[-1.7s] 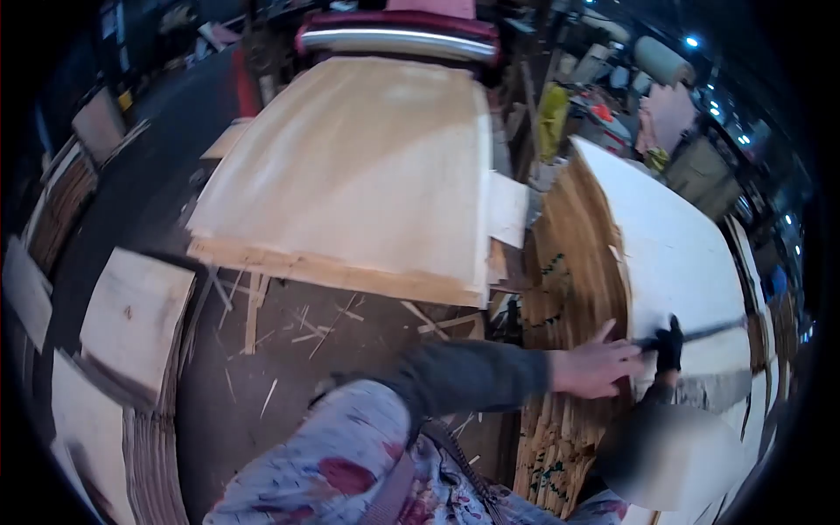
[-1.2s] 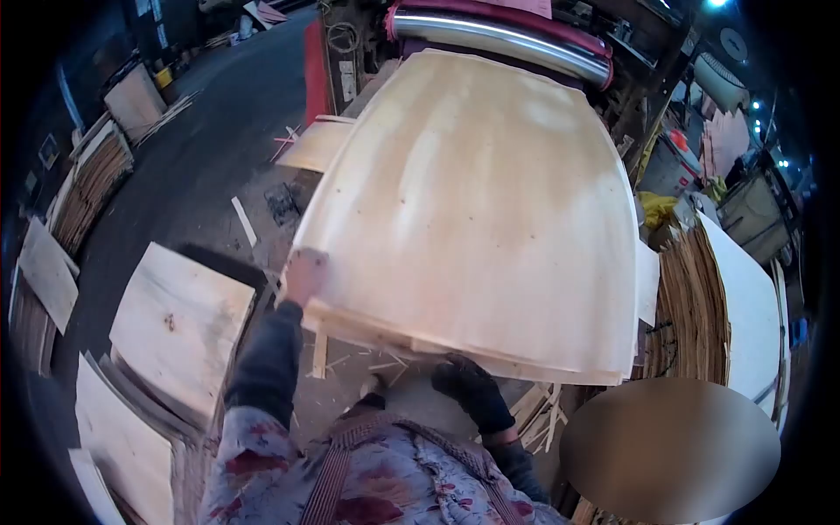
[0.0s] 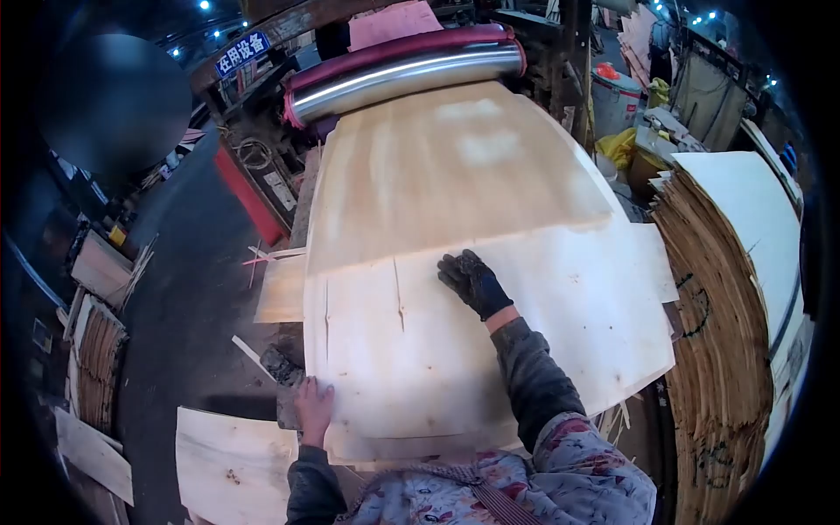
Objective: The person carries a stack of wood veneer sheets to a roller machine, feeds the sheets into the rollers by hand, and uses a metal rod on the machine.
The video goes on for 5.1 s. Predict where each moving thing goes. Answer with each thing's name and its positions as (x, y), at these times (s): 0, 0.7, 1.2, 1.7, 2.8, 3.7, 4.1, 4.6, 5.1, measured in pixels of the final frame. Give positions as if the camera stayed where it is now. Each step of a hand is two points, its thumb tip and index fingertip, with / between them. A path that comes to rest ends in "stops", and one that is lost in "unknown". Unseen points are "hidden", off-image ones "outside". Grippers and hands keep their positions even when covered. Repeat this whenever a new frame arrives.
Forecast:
tan wood veneer sheet: (446, 164) (345, 147) hidden hidden hidden hidden hidden hidden hidden
pale cracked veneer sheet: (479, 322) (407, 314) (438, 255) (430, 173) hidden hidden hidden hidden hidden
veneer sheet with reddish knots: hidden hidden (460, 422) (464, 327) (446, 245) hidden hidden hidden hidden
pale veneer sheet with a row of knots: hidden hidden hidden hidden (463, 401) (390, 305) (413, 274) (431, 206) (369, 169)
streaked wood veneer sheet: hidden hidden hidden hidden hidden (427, 419) (427, 419) (447, 354) (413, 337)
left hand: (330, 390)/(310, 378) (287, 400)/(287, 373) (296, 382)/(294, 364) (333, 397)/(317, 381) (311, 387)/(296, 369) (263, 395)/(261, 373) (282, 403)/(278, 387) (344, 408)/(321, 394) (316, 407)/(310, 395)
right hand: (465, 260)/(460, 259) (475, 451)/(457, 453) (480, 385)/(469, 401) (465, 292)/(454, 286) (484, 359)/(476, 364) (486, 409)/(472, 413) (495, 383)/(485, 393) (465, 277)/(458, 280) (450, 421)/(437, 414)

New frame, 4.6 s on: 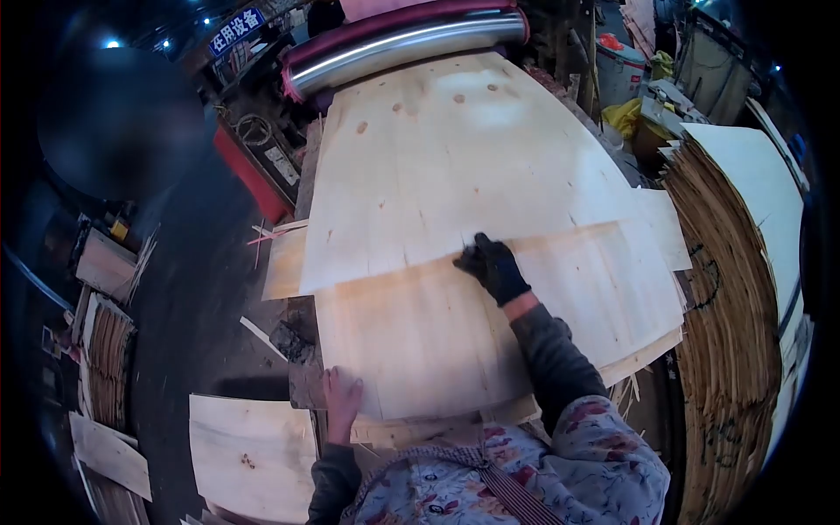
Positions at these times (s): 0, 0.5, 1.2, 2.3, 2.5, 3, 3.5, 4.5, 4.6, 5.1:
pale veneer sheet with a row of knots: (446, 164) (379, 128) hidden hidden hidden hidden hidden hidden hidden hidden
streaked wood veneer sheet: (466, 322) (434, 302) (416, 284) (353, 110) (353, 110) hidden hidden hidden hidden hidden
veneer sheet with brown marks: hidden hidden (436, 417) (426, 285) (428, 277) (446, 178) (418, 126) hidden hidden hidden
knotty wood veneer sheet: hidden hidden hidden hidden hidden (464, 346) (443, 303) (456, 188) (452, 170) (407, 117)
veneer sheet with broad grain bands: hidden hidden hidden hidden hidden hidden hidden (467, 360) (469, 339) (456, 277)
left hand: (358, 383)/(334, 371) (329, 384)/(323, 371) (291, 375)/(281, 355) (282, 390)/(273, 363) (280, 386)/(269, 358) (352, 385)/(326, 367) (316, 392)/(310, 364) (348, 387)/(327, 369) (358, 390)/(332, 373) (321, 390)/(314, 374)
right hand: (482, 240)/(475, 243) (472, 392)/(458, 385) (466, 402)/(469, 386) (485, 413)/(479, 419) (498, 401)/(486, 411) (472, 272)/(465, 280) (475, 362)/(460, 351) (485, 293)/(483, 291) (480, 257)/(474, 259) (476, 360)/(462, 350)

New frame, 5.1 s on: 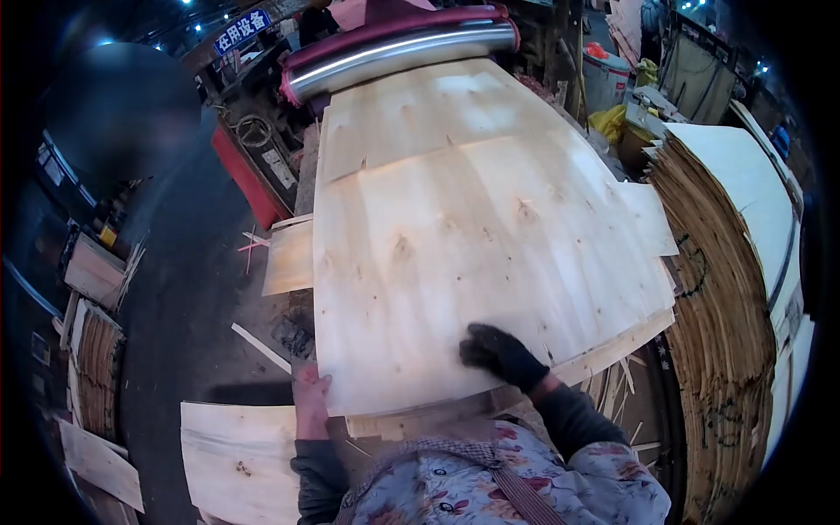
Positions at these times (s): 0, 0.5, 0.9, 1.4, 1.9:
veneer sheet with broad grain bands: (466, 256) (436, 242) (459, 185) (436, 132) (436, 132)
veneer sheet with small dark knots: hidden hidden (478, 353) (484, 271) (456, 252)
left hand: (330, 378)/(323, 363) (284, 366)/(280, 341) (342, 372)/(325, 356) (363, 380)/(348, 368) (305, 374)/(301, 354)
right hand: (488, 335)/(472, 328) (520, 381)/(510, 391) (500, 297)/(491, 304) (478, 277)/(466, 272) (522, 381)/(506, 392)

